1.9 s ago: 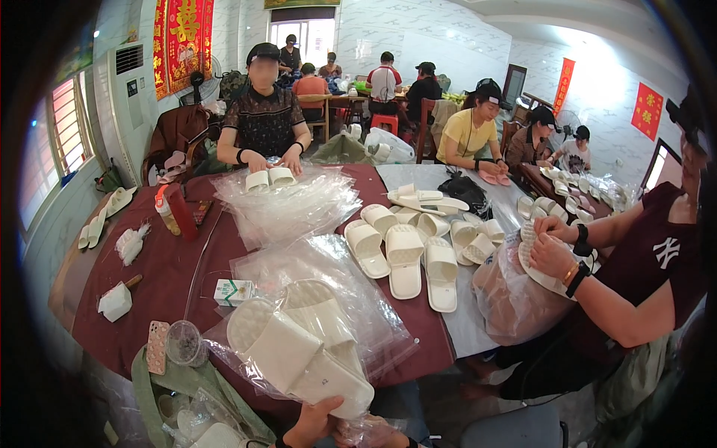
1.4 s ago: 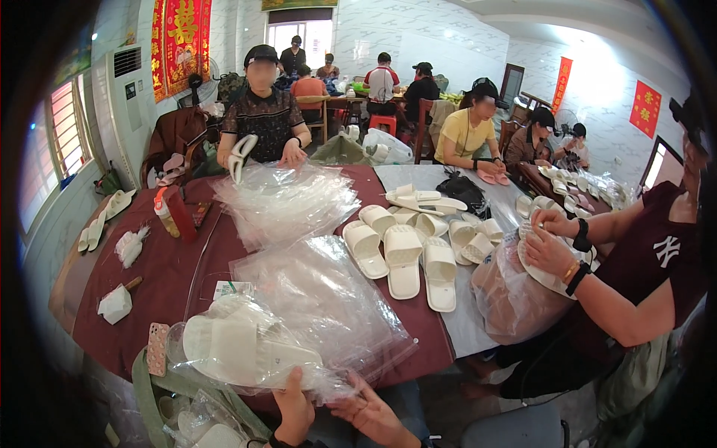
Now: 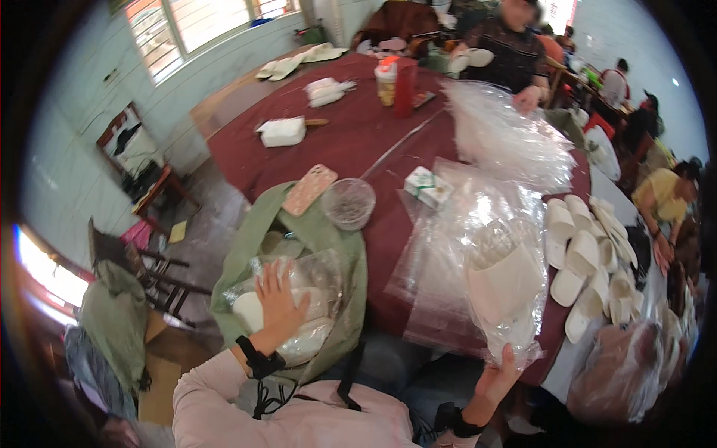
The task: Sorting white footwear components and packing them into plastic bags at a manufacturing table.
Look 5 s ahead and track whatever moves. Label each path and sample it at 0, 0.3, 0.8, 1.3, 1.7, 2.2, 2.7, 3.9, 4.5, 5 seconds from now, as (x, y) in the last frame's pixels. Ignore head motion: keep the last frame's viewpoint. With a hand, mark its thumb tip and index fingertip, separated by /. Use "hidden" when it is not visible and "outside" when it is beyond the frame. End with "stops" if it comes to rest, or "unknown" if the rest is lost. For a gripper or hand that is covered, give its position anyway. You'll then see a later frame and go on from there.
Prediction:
bagged pair of white slippers: (502, 286) (366, 270) (274, 268) (282, 255) (291, 263) stops
pair of white slippers: (581, 286) (581, 286) (581, 286) (581, 286) (581, 286) (581, 286) (575, 287) (563, 323) (559, 332) (500, 327)
green woven sack: (291, 280) (281, 290) (287, 286) (287, 283) (344, 278) stops
left hand: (311, 299)/(296, 266) (244, 279)/(218, 267) (209, 272)/(205, 271) (210, 250)/(208, 249) (322, 269)/(330, 246) (452, 298)/(460, 277) (441, 297)/(446, 285) (449, 306)/(450, 294) (445, 299)/(453, 289) (444, 298)/(449, 290)
right hand: (506, 348)/(523, 333) (424, 324)/(454, 294) (298, 311)/(308, 270) (305, 313)/(302, 288) (427, 282)/(447, 260) (523, 313)/(533, 300) (554, 319)/(574, 318) (549, 313)/(560, 315) (536, 340)/(559, 337) (474, 354)/(492, 335)

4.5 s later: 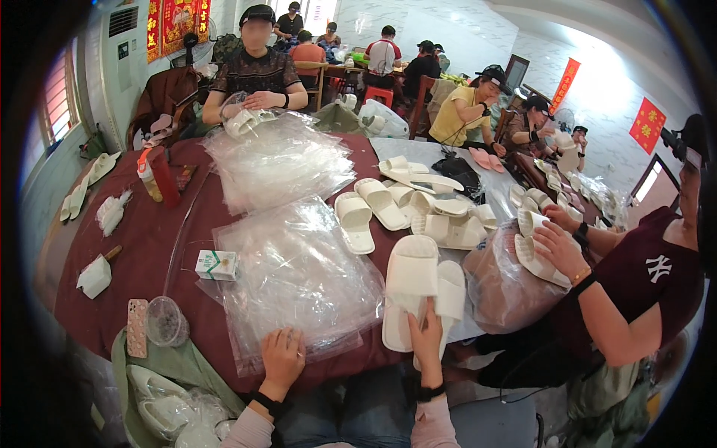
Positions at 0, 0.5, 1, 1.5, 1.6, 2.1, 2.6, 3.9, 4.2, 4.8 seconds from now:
pair of white slippers: (421, 297) (356, 338) (358, 365) (349, 384) (354, 381) (367, 361) (362, 345) (368, 330) (354, 331) (335, 315)
clear plastic bag: (298, 278) (298, 278) (298, 278) (300, 279) (301, 281) (308, 289) (318, 294) (341, 298) (328, 301) (318, 296)
left hand: (299, 344)/(298, 333) (298, 343)/(297, 335) (300, 342)/(300, 332) (298, 346)/(300, 327) (301, 348)/(303, 329) (331, 373)/(353, 357) (336, 376)/(358, 363) (346, 383)/(341, 351) (313, 347)/(300, 326) (301, 342)/(300, 325)
right hand: (407, 316)/(428, 298) (359, 369)/(361, 344) (376, 393)/(364, 376) (362, 414)/(346, 392) (366, 409)/(350, 387) (363, 385)/(357, 365) (362, 367)/(363, 347) (359, 343)/(369, 323) (339, 332)/(346, 316) (327, 372)/(334, 333)

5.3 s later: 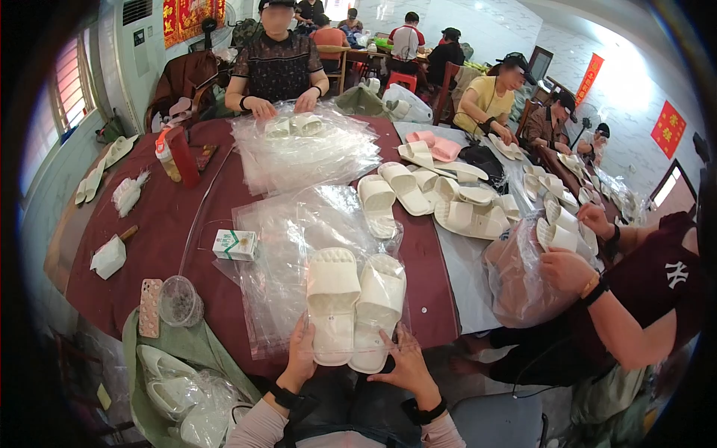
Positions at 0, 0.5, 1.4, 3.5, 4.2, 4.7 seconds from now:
pair of white slippers: (355, 307) (357, 301) (358, 290) (365, 307) (329, 307) (222, 362)
clear plastic bag: (342, 286) (345, 285) (349, 282) (364, 313) (330, 311) (220, 363)
left hand: (313, 324)/(313, 308) (313, 325)/(313, 310) (306, 323)/(316, 307) (371, 390)/(379, 366) (192, 387)/(172, 369) (278, 432)/(251, 387)
right hand: (369, 376)/(381, 330) (374, 356)/(393, 330) (369, 351)/(380, 332) (389, 343)/(398, 318) (379, 348)/(381, 330) (305, 408)/(290, 393)

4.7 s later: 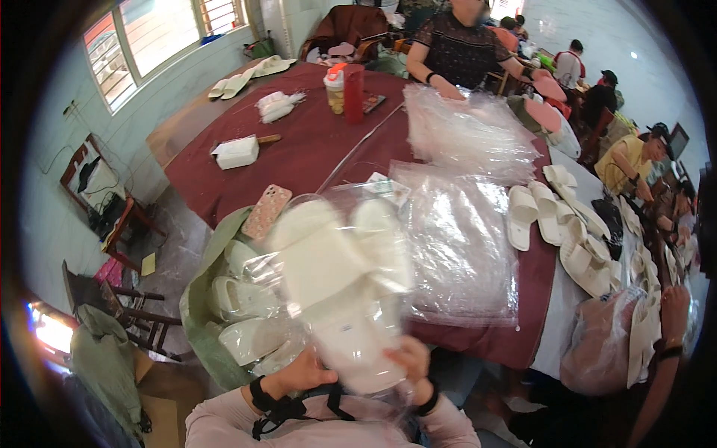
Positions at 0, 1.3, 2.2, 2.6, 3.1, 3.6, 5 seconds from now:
pair of white slippers: (339, 291) (241, 295) (249, 289) stops
clear plastic bag: (339, 291) (239, 297) (249, 291) stops
pair of white slippers: hidden (556, 286) (556, 286) (556, 286) (556, 284) (555, 284) (475, 374)
left hand: (340, 376)/(339, 324) (237, 324)/(237, 312) (285, 300)/(276, 283) (440, 302)/(446, 284) (436, 309)/(444, 296) (436, 309)/(444, 297) (440, 314)/(443, 298)
right hand: (379, 366)/(378, 346) (442, 290)/(460, 269) (433, 297)/(452, 283) (450, 300)/(463, 284) (519, 286)/(533, 281) (540, 277)/(552, 277) (469, 415)/(474, 385)

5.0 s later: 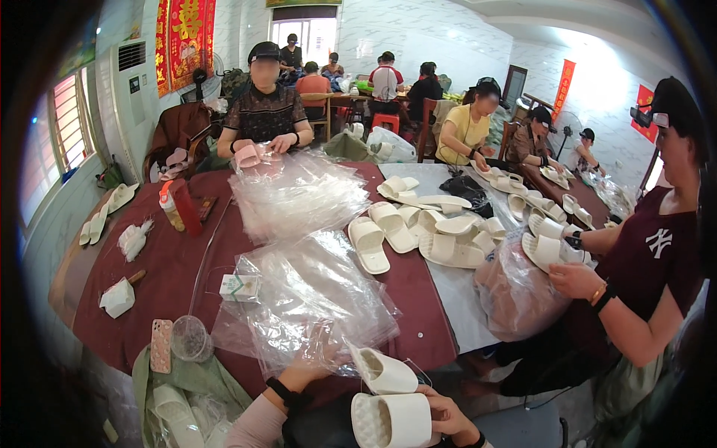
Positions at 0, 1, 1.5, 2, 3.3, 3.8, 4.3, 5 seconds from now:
pair of white slippers: (389, 398) (371, 400) (394, 378) (389, 379) (383, 358) (380, 354) (385, 342) (378, 324)
clear plastic bag: (314, 302) (326, 298) (322, 301) (336, 321) (356, 318) (345, 324) (369, 322) (374, 325)
left hand: (348, 363)/(344, 349) (349, 351)/(364, 332) (356, 357)/(369, 337) (377, 374)/(388, 347) (366, 336)/(374, 304) (356, 353)/(343, 323) (388, 392)/(389, 366) (344, 367)/(337, 348)
right hand: (422, 427)/(407, 403) (393, 428)/(377, 407) (392, 403)/(393, 383) (372, 396)/(380, 382) (385, 370)/(384, 357) (372, 378)/(379, 365) (360, 381)/(369, 362) (350, 340)/(364, 325)

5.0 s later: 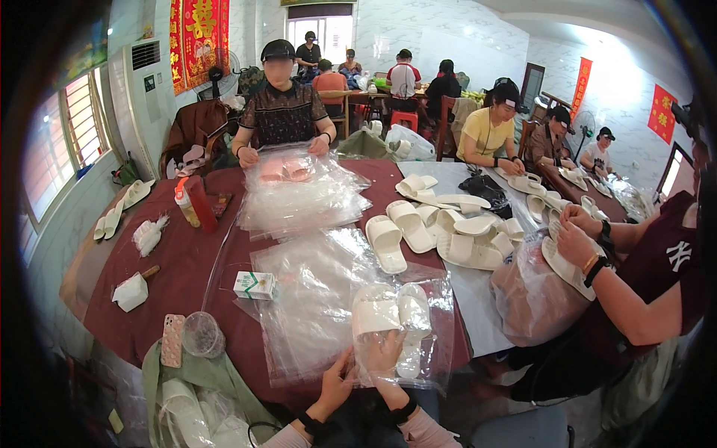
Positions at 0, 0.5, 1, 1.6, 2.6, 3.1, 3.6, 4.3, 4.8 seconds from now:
pair of white slippers: (391, 325) (379, 329) (385, 317) (392, 303) (391, 320) (323, 365) (241, 411) (231, 433) (215, 438)
clear plastic bag: (387, 325) (381, 327) (384, 328) (388, 311) (345, 337) (327, 366) (244, 412) (229, 432) (213, 437)
green woven sack: (202, 398) (202, 398) (202, 398) (202, 398) (202, 398) (202, 398) (178, 438) (175, 439) (186, 435)
left hand: (355, 366)/(349, 347) (344, 362)/(340, 349) (345, 366)/(344, 356) (368, 357)/(367, 349) (306, 396)/(299, 378) outside/(150, 442) outside outside outside
right hand: (362, 340)/(376, 325) (365, 381)/(367, 356) (371, 359)/(376, 342) (421, 348)/(427, 337) (364, 366)/(380, 331) (359, 382)/(361, 357) (309, 399)/(302, 384) (257, 414)/(253, 407) (245, 433)/(244, 424)

